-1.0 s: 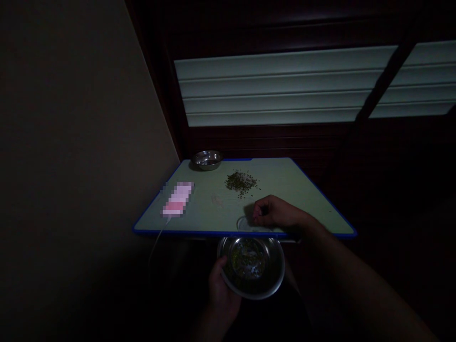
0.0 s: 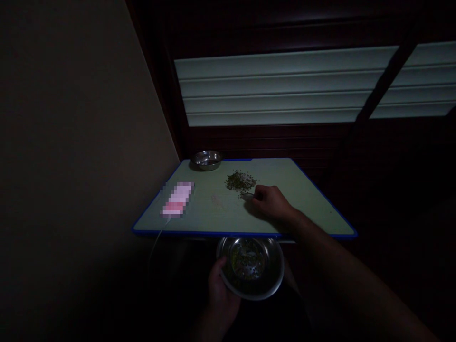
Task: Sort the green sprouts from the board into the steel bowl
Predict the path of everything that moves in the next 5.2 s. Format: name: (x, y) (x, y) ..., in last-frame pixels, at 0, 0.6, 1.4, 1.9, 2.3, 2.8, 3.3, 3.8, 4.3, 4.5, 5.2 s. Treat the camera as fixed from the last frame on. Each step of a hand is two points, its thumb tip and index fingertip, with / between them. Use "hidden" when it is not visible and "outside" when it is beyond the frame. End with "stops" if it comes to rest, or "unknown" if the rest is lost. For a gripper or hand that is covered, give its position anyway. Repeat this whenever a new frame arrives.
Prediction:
clear plastic spoon: (247, 195) (234, 195) (246, 189) (244, 190) (243, 193) (245, 194) (247, 192) (245, 194) (244, 195) (243, 195) (242, 198)
right hand: (252, 201)/(256, 202) (233, 201)/(237, 203) (252, 191)/(253, 193) (250, 191)/(250, 193) (250, 192)/(251, 194) (253, 192)/(255, 194) (253, 193)/(256, 195) (251, 193)/(253, 195) (250, 193)/(251, 195) (250, 193)/(251, 195) (248, 197)/(250, 198)

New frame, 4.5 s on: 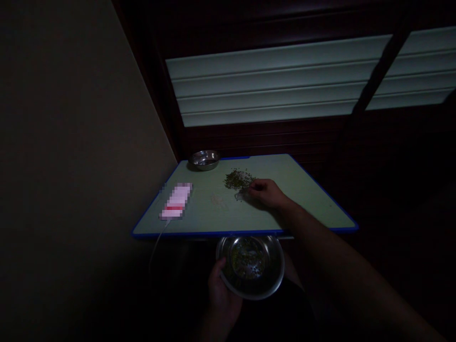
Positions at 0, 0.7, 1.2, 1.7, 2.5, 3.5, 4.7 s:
clear plastic spoon: (242, 194) (241, 196) (238, 205) (239, 220) (249, 191) stops
right hand: (248, 191)/(250, 194) (247, 195)/(249, 197) (245, 208)/(249, 207) (248, 225)/(252, 223) (254, 191)/(257, 194) stops

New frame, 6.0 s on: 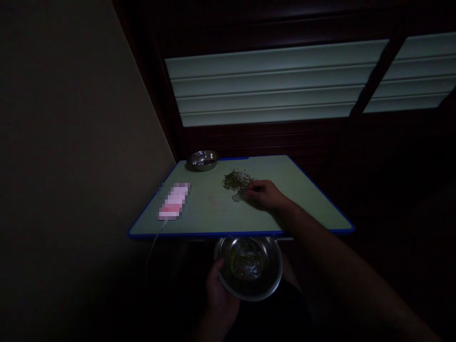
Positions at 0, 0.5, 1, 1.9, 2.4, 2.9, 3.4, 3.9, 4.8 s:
clear plastic spoon: (239, 195) (241, 195) (240, 197) (240, 197) (240, 199) (237, 201) (237, 212) (231, 206) (227, 204)
right hand: (246, 193)/(248, 195) (249, 193)/(252, 196) (248, 195)/(251, 198) (248, 196)/(252, 198) (246, 198)/(250, 201) (243, 199)/(247, 201) (242, 211)/(246, 210) (236, 206)/(242, 207) (231, 203)/(236, 203)

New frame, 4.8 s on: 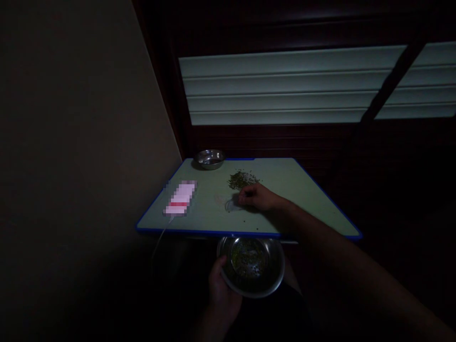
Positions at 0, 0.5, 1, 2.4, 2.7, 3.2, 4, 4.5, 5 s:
clear plastic spoon: (232, 203) (240, 215) (242, 221) (267, 196) (262, 194) (251, 195) (231, 193) (252, 183) (262, 190)
right hand: (237, 203)/(241, 203) (247, 214)/(249, 212) (251, 222)/(255, 223) (272, 199)/(275, 203) (265, 197)/(268, 200) (257, 200)/(258, 201) (235, 198)/(237, 201) (255, 186)/(262, 190) (267, 191)/(271, 194)

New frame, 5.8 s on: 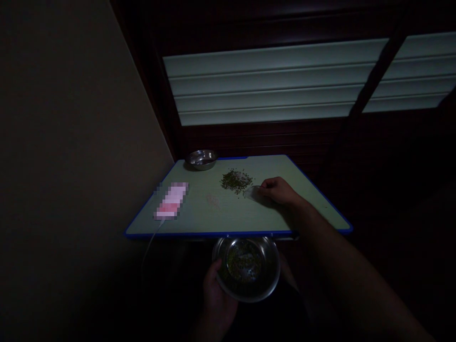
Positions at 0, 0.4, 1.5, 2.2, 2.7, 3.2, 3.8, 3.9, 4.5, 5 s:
clear plastic spoon: (251, 191) (248, 193) (246, 191) (245, 191) (243, 191) (238, 190) (236, 197) (236, 198) (235, 199) (243, 185)
right hand: (258, 192)/(262, 194) (253, 194)/(258, 197) (250, 190)/(254, 193) (249, 190)/(253, 193) (248, 190)/(252, 193) (245, 190)/(247, 193) (241, 195)/(244, 196) (242, 197)/(245, 197) (244, 197)/(247, 198) (248, 186)/(250, 190)

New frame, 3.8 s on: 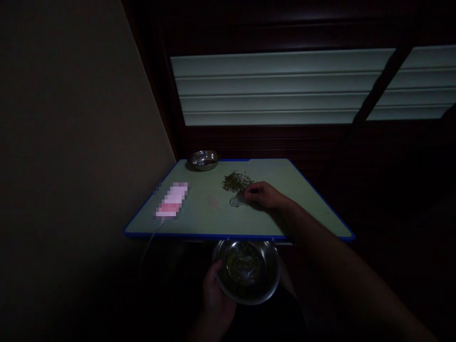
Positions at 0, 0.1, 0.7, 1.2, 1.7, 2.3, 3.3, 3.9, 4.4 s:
clear plastic spoon: (237, 199) (237, 201) (236, 201) (244, 187) (242, 189) (247, 190) (243, 192) (242, 195) (240, 198)
right hand: (243, 198)/(245, 199) (243, 199)/(246, 200) (245, 200)/(248, 201) (250, 189)/(251, 192) (247, 190)/(249, 193) (252, 189)/(253, 193) (249, 191)/(250, 194) (248, 192)/(250, 195) (248, 195)/(250, 197)

